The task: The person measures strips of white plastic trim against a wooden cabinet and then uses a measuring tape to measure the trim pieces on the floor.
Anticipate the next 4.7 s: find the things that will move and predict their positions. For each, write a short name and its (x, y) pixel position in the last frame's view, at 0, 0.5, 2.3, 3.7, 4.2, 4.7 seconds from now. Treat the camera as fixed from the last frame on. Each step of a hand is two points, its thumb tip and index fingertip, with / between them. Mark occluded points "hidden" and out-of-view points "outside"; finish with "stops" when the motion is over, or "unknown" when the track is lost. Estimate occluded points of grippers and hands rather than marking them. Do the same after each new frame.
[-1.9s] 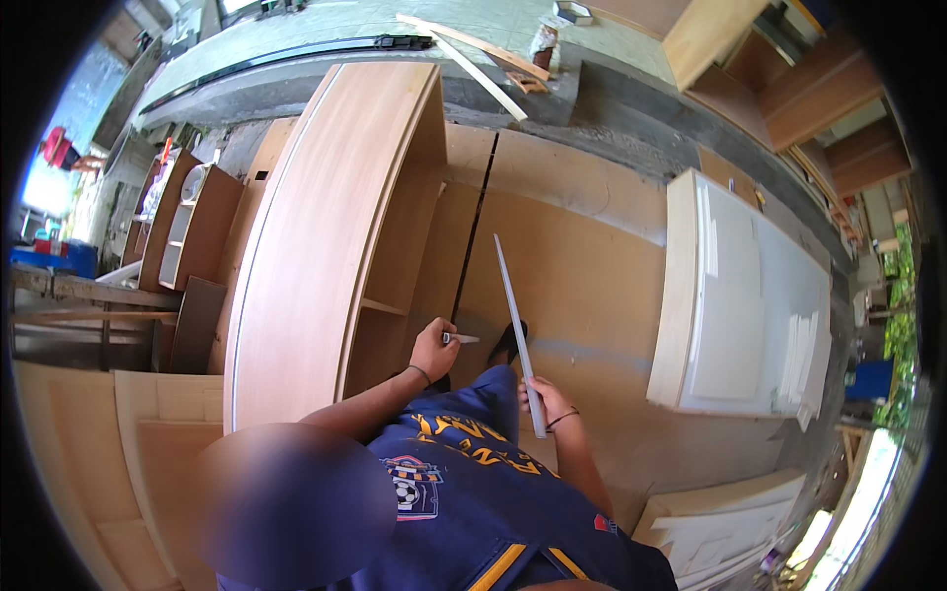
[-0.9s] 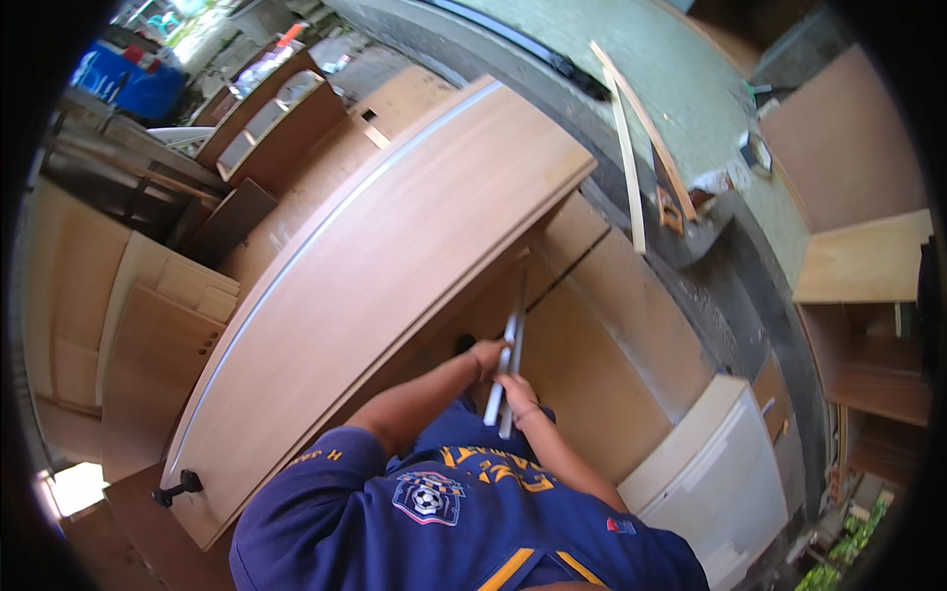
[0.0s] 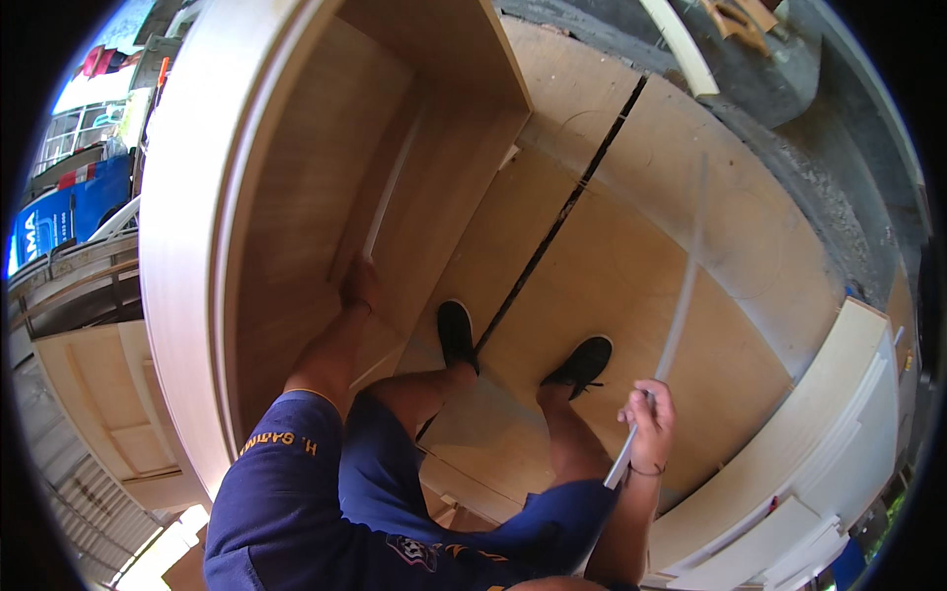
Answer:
white plastic trim strip: (379, 219) (366, 180) (347, 196) (366, 186) stops
white plastic trim strip: (678, 322) (734, 381) (727, 393) (709, 321) (711, 324) (707, 314)
left hand: (370, 263)/(363, 259) (356, 222)/(349, 215) (330, 245)/(318, 247) (344, 249)/(341, 246) (346, 252)/(342, 252) (343, 257)/(340, 258)
right hand: (635, 395)/(637, 386) (729, 390)/(731, 382) (728, 377)/(738, 360) (698, 356)/(699, 342) stops

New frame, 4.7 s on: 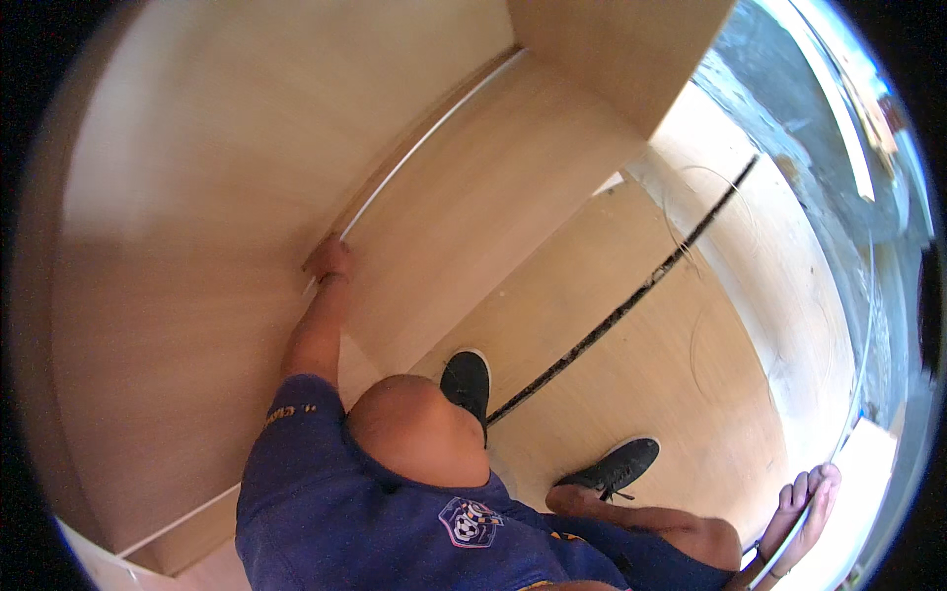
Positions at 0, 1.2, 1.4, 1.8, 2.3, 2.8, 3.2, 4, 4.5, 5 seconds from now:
white plastic trim strip: (397, 165) (490, 227) (501, 226) (497, 238) stops
white plastic trim strip: (845, 436) (852, 228) (799, 162) (849, 293) (542, 168) (426, 124) (414, 133) (419, 139) stops
left hand: (340, 243)/(336, 243) (447, 355)/(432, 359) (537, 249)/(525, 246) (830, 314)/(829, 280) (521, 188)/(517, 168) (407, 152)/(401, 143) (394, 159)/(391, 151) (404, 160)/(395, 156) (402, 165)/(401, 156) (394, 161)/(394, 154)
right hand: (826, 479)/(825, 463) (651, 386)/(683, 364) (632, 385)/(659, 358) (609, 358)/(626, 322) (628, 384)/(631, 352) (630, 385)/(635, 356) (632, 386)/(634, 359) (634, 406)/(638, 384) stops

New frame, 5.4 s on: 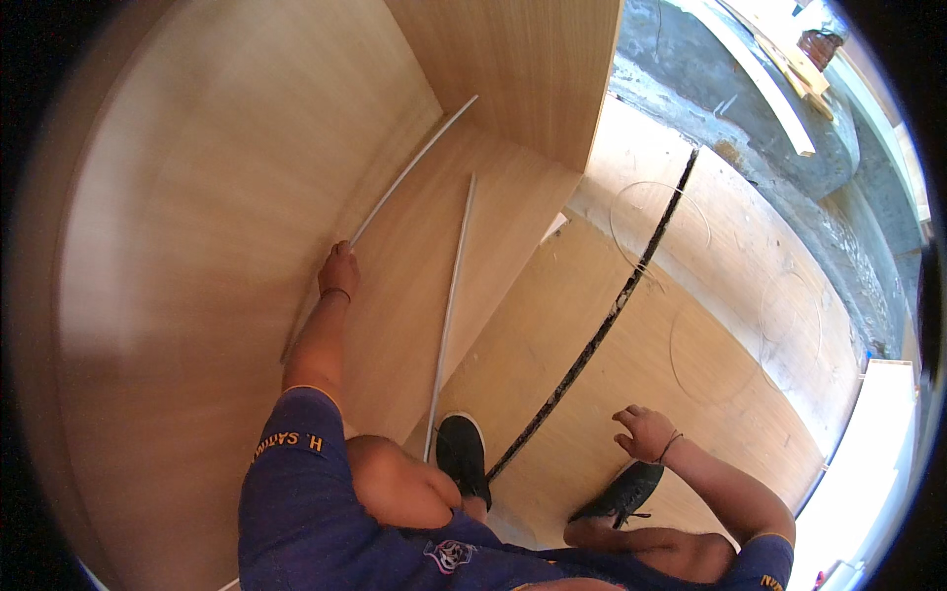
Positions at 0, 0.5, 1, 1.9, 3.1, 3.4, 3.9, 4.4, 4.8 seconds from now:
white plastic trim strip: (447, 310) (447, 310) (466, 303) hidden hidden hidden hidden hidden hidden
white plastic trim strip: (361, 229) (414, 277) (468, 303) (859, 423) hidden hidden hidden hidden hidden
left hand: (350, 254)/(346, 249) (413, 290)/(403, 285) (465, 322)/(455, 312) (798, 458)/(797, 426) unknown
right hand: (618, 439)/(618, 419) (619, 436)/(618, 418) (618, 427)/(616, 407) (818, 495)/(829, 419) unknown

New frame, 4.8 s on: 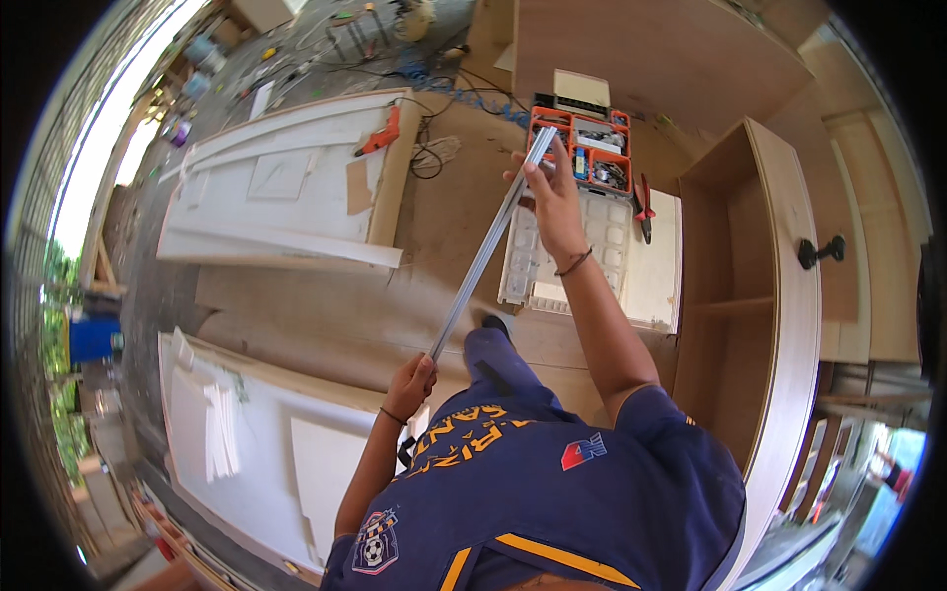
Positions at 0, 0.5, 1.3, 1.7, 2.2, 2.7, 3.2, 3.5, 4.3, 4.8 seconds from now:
white plastic trim strip: (476, 281) (462, 192) (365, 28) (308, 17) (331, 10) (283, 39) (246, 36) (242, 42) (235, 53) (271, 27)
white plastic trim strip: (471, 276) (458, 188) (362, 28) (309, 16) (331, 10) (283, 39) (246, 36) (242, 41) (234, 54) (270, 28)
left hand: (425, 357)/(432, 374) (406, 262)/(406, 283) (355, 53)/(361, 63) (301, 19)/(320, 18) (298, 33)/(313, 23) (264, 49)/(272, 47) (237, 43)/(244, 41) (239, 50)/(245, 47) (226, 71)/(230, 66) (284, 32)/(285, 32)
right hand: (531, 165)/(551, 139) (527, 111)/(545, 95) (499, 21)/(501, 21) (473, 7)/(474, 9) outside (359, 8)/(362, 11) (301, 9)/(304, 13) (282, 16)/(286, 19) (263, 17)/(264, 18) (251, 27)/(250, 31)

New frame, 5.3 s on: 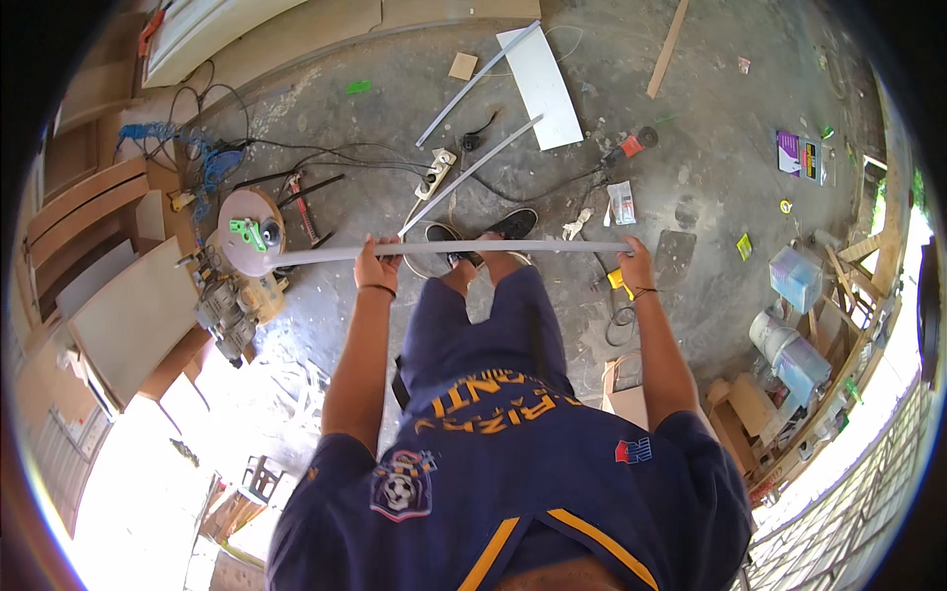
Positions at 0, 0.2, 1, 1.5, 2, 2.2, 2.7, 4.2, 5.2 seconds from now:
white plastic trim strip: (447, 247) (459, 239) (468, 179) (440, 161) (469, 141) (470, 125) (464, 118) (505, 137) (505, 137)
white plastic trim strip: (447, 245) (456, 237) (475, 166) (446, 156) (472, 143) (474, 128) (474, 118) (493, 118) (462, 97)
black tape measure with yellow blade: (471, 142) (471, 142) (471, 142) (461, 148) (522, 113) (536, 108) (542, 100) (519, 113) (578, 108)
left hand: (366, 230)/(373, 232) (377, 236)/(382, 235) (422, 171)/(424, 173) (420, 143)/(422, 147) (451, 134)/(446, 138) (459, 118)/(456, 121) (451, 113)/(452, 112) (502, 108)/(501, 105) (345, 140)/(359, 139)
right hand: (620, 252)/(625, 235) (622, 234)/(627, 217) (582, 154)/(581, 147) (470, 151)/(453, 143) (520, 101)/(516, 100) (543, 94)/(535, 98) (551, 83)/(538, 84) (517, 112)/(515, 103) (580, 86)/(570, 87)

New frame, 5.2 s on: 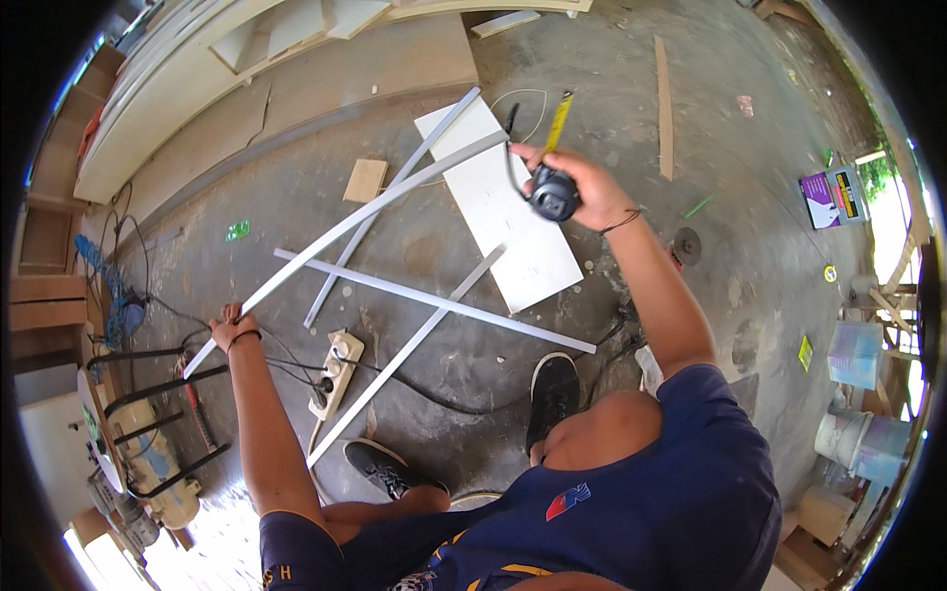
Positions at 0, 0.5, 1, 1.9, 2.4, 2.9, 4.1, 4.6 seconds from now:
white plastic trim strip: (333, 235) (353, 235) (409, 213) (388, 197) (367, 187) (231, 237) (228, 246) (239, 241)
black tape measure with yellow blade: (553, 194) (477, 207) (537, 161) (531, 146) (500, 132) (382, 257) (506, 202) (508, 196)
left hand: (208, 321)/(222, 319) (239, 316)/(244, 314) (355, 272)/(353, 277) (361, 247)/(354, 266) (357, 219)/(351, 241) (160, 206)/(198, 197) (109, 304)/(119, 276) (115, 300)/(123, 280)
right hand: (549, 155)/(529, 163) (482, 166)/(460, 169) (541, 116)/(519, 125) (546, 96)/(524, 108) (514, 73)/(487, 91) (347, 232)/(356, 245) (495, 200)/(501, 204) (503, 192)/(512, 198)

